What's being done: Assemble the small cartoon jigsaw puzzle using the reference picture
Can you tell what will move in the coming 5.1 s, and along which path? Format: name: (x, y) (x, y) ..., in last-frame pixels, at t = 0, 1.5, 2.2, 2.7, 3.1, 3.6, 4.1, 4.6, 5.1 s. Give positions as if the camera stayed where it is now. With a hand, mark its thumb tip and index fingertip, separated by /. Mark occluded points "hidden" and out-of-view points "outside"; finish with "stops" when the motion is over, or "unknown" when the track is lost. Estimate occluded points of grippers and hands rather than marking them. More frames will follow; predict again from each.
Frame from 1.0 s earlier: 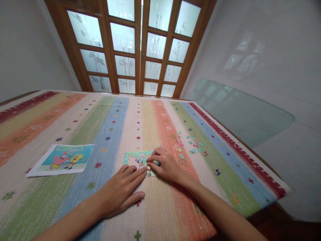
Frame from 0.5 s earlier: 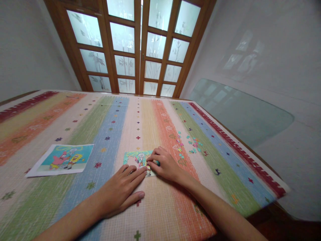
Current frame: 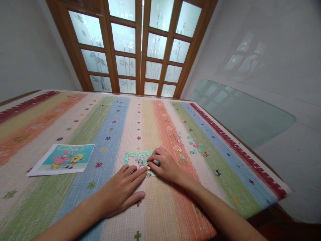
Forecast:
small jigsaw piece: (180, 150) (180, 150) (180, 150) (180, 150) (180, 150) (152, 163) stops
left hand: (144, 195)/(151, 174) (150, 186)/(151, 179) (145, 189)/(152, 176) (146, 190)/(150, 177) (146, 192)/(151, 177) (147, 184)/(150, 177) (150, 183)/(152, 173) stops
right hand: (149, 163)/(147, 164) (153, 164)/(149, 167) (154, 165)/(148, 167) (182, 151)/(176, 151) (181, 151)/(181, 152) (154, 163)/(153, 164) (151, 162)/(149, 163) stops

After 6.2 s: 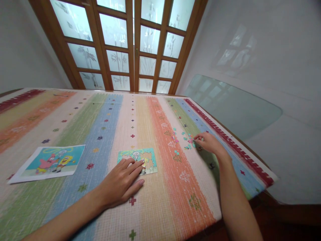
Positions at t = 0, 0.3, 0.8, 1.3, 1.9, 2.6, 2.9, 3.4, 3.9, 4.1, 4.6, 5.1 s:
small jigsaw piece: (186, 148) (186, 147) (186, 148) (158, 158) (147, 163) stops
right hand: (197, 140)/(193, 141) (187, 148)/(185, 149) (187, 150)/(187, 150) (158, 160)/(158, 158) (150, 165)/(146, 165) (150, 165)/(146, 165) (152, 163)/(149, 166) (154, 169)/(146, 172) (153, 170)/(146, 172) (154, 170)/(146, 172) (159, 171)/(148, 173) (160, 169)/(147, 171)

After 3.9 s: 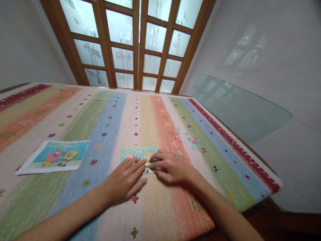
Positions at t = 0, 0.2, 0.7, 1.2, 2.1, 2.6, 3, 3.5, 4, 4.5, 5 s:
small jigsaw piece: (189, 139) (189, 139) (189, 139) (189, 139) (189, 139) (189, 139) (189, 139) (189, 139) (188, 139) (157, 161) (154, 162)
right hand: (156, 170)/(149, 171) (157, 170)/(149, 171) (161, 170)/(150, 172) (163, 169)/(149, 170) (161, 165)/(149, 163) (160, 165)/(149, 164) (163, 154)/(156, 154) (192, 139)/(188, 137) (189, 139)/(188, 140) (158, 162)/(159, 163) (156, 162)/(156, 163)

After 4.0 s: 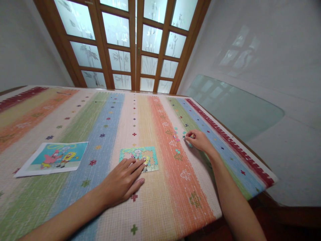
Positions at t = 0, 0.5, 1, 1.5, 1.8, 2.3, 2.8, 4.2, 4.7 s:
small jigsaw piece: (185, 137) (155, 160) (152, 160) stops
right hand: (187, 137)/(186, 139) (157, 161)/(157, 162) (155, 161)/(154, 162) (155, 161)/(153, 162) (155, 161)/(154, 162) (156, 163)/(153, 164) (161, 167)/(157, 171) (172, 145)/(170, 145) (200, 137)/(194, 135)

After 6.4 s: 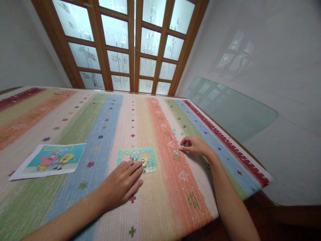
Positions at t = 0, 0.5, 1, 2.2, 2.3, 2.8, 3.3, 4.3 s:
small jigsaw piece: (181, 147) (170, 145) (146, 150) (146, 154) stops
right hand: (180, 149)/(182, 148) (168, 148)/(171, 145) (146, 152)/(145, 152) (147, 155)/(146, 156) (147, 155)/(146, 155) (147, 156)/(146, 156) (148, 154)/(145, 150) (148, 157)/(146, 157)

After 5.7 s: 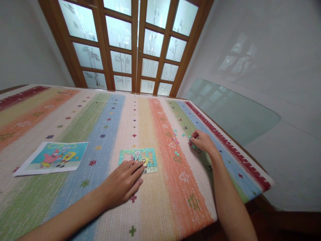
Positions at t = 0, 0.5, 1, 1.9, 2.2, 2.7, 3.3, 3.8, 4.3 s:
small jigsaw piece: (190, 139) (152, 156) (150, 158) stops
right hand: (193, 140)/(190, 139) (152, 157)/(151, 158) (151, 161)/(149, 161) (154, 158)/(150, 159) (153, 159)/(146, 160) (154, 157)/(148, 158) (152, 159)/(148, 161) (150, 162)/(149, 164) (151, 162)/(148, 165)

